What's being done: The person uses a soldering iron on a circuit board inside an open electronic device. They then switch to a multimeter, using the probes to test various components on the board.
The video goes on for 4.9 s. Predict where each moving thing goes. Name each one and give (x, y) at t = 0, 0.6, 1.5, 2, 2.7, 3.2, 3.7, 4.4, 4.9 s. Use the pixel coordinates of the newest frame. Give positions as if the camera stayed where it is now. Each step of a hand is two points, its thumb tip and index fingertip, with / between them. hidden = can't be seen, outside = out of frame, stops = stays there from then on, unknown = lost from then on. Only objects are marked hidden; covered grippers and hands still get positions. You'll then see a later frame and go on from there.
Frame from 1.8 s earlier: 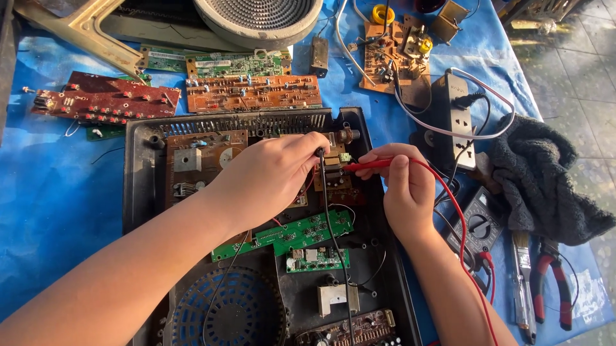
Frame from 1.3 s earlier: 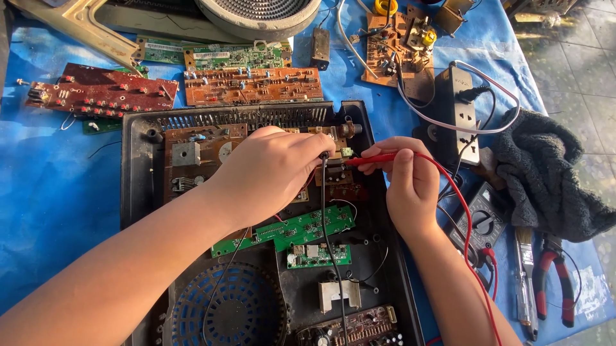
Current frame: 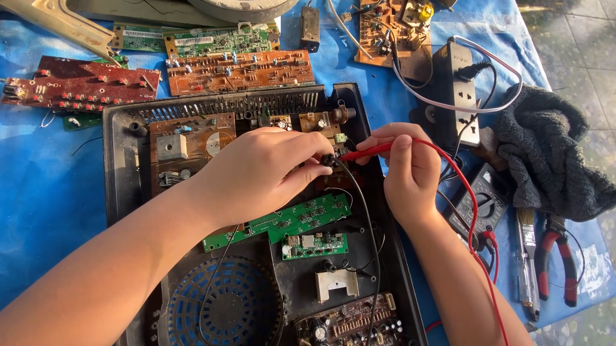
black multimeter probe: (328, 161) (325, 157) (329, 152) (327, 162) (329, 176) (334, 186) (333, 185) (332, 176) (332, 176)
left hand: (321, 167)/(324, 162) (320, 171)/(332, 156) (323, 171)/(330, 151) (322, 174)/(333, 164) (321, 185)/(336, 177) (314, 185)/(338, 180) (318, 186)/(339, 182) (318, 184)/(336, 170) (319, 183)/(337, 171)
right hand: (405, 136)/(371, 140) (391, 143)/(362, 145) (391, 145)/(365, 143) (393, 144)/(368, 145) (388, 146)/(363, 149) (390, 147)/(364, 146) (384, 148)/(358, 146) (413, 138)/(388, 129) (396, 138)/(371, 137)

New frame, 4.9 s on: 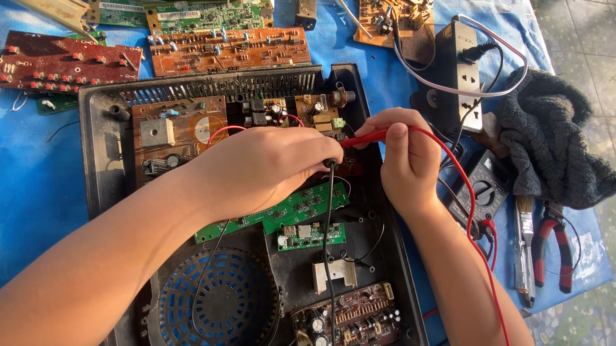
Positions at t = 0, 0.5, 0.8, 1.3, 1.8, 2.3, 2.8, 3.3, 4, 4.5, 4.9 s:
red multimeter probe: (366, 138) (367, 138) (368, 139) (367, 139) (368, 137) (363, 129) (364, 125) (353, 116) stops
black multimeter probe: (330, 163) (330, 163) (329, 163) (330, 159) (318, 122) (318, 127) (307, 123) (300, 122) stops
left hand: (317, 171)/(336, 159) (316, 171)/(336, 159) (316, 171)/(336, 157) (317, 166)/(336, 155) (319, 142)/(325, 124) (313, 140)/(321, 122) (299, 131)/(314, 120) (290, 125)/(306, 119) (288, 125)/(309, 119) (292, 126)/(313, 116) (293, 122)/(316, 116)
right hand: (399, 123)/(371, 122) (401, 124)/(374, 123) (400, 127)/(374, 123) (401, 128)/(374, 125) (405, 127)/(378, 124) (396, 124)/(372, 115) (395, 124)/(374, 105) (380, 118)/(356, 109) (385, 117)/(359, 108) (385, 116)/(358, 109) (375, 118)/(351, 111)

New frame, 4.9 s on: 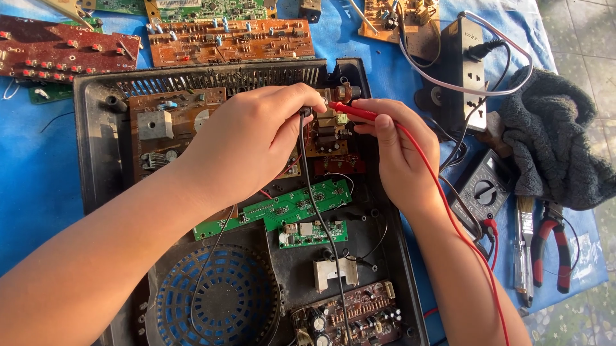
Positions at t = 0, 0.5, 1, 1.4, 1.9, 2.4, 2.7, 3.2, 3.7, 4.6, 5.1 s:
black multimeter probe: (305, 112) (307, 108) (305, 99) stops
left hand: (298, 117)/(322, 111) (306, 120)/(319, 111) (311, 110)/(321, 98) (308, 115)/(324, 102) (309, 113)/(321, 104) (308, 112)/(321, 105) stops
right hand: (383, 114)/(357, 107) (382, 115)/(358, 108) (402, 119)/(377, 105) (398, 120)/(373, 106) (392, 121)/(370, 107) (392, 122)/(372, 109) (383, 124)/(361, 117) (374, 126)/(354, 118) (384, 128)/(363, 119) (388, 126)/(366, 118) (389, 125)/(368, 115)

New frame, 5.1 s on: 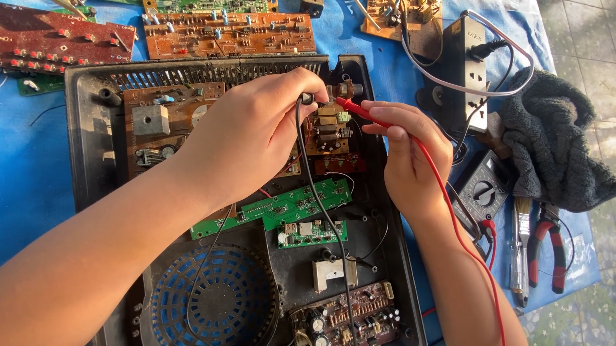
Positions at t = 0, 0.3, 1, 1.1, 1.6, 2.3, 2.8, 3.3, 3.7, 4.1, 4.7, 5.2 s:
red multimeter probe: (360, 111) (356, 113) (355, 112) (354, 115) (375, 131) (389, 117) (391, 123) (380, 124) (372, 122) (366, 121) stops
black multimeter probe: (305, 98) (306, 99) (302, 88) (298, 78) (320, 88) (322, 105) stops
left hand: (306, 108)/(321, 102) (306, 109)/(322, 102) (299, 98)/(318, 89) (301, 91)/(317, 77) (320, 111)/(327, 81) (322, 128)/(333, 111) stops
right hand: (394, 125)/(372, 114) (388, 123)/(367, 115) (393, 129)/(370, 117) (393, 132)/(370, 122) (423, 121)/(388, 114) (446, 105)/(408, 113) (438, 108)/(408, 118) (419, 115)/(392, 120) (411, 122)/(386, 123) (402, 125)/(380, 123) stops

